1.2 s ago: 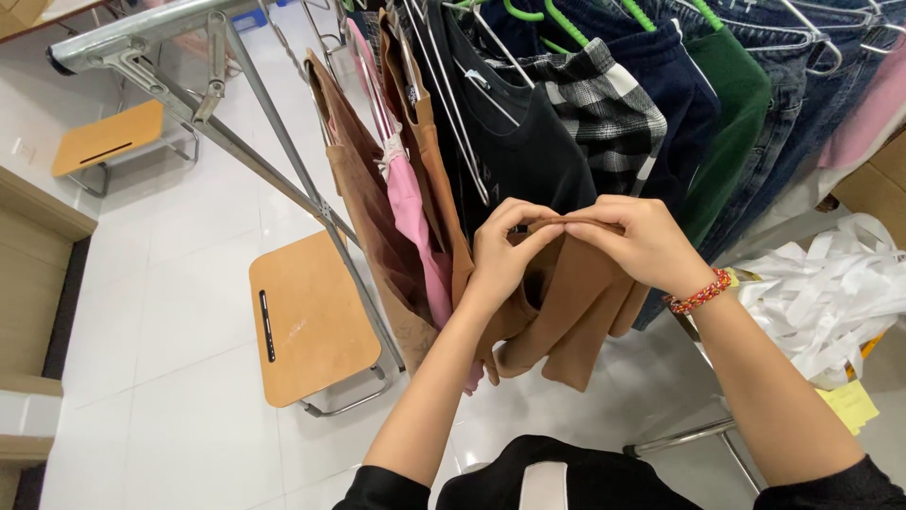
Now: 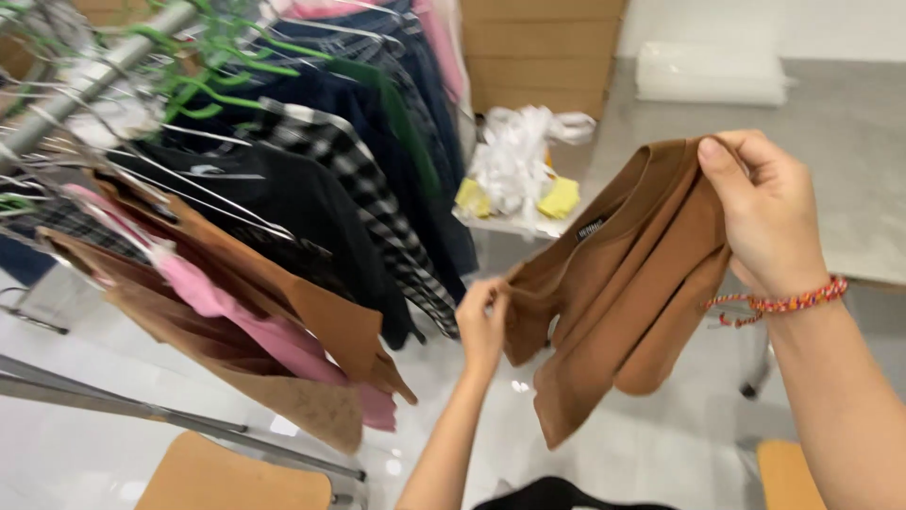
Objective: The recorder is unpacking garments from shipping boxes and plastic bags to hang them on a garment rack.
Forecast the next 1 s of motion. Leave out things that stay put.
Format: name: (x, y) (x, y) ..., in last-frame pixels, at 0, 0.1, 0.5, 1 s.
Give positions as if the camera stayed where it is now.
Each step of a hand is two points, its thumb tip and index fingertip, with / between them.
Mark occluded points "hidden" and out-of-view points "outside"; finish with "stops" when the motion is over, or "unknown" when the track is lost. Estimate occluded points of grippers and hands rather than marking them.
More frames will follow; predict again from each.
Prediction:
brown T-shirt: (623, 283) (646, 291) (711, 379) (734, 378)
left hand: (506, 295)/(506, 289) (506, 283)/(505, 273) (575, 304)/(572, 300) (658, 268)/(649, 268)
right hand: (706, 153)/(696, 154) (760, 164)/(745, 165) outside/(892, 289) outside/(893, 296)

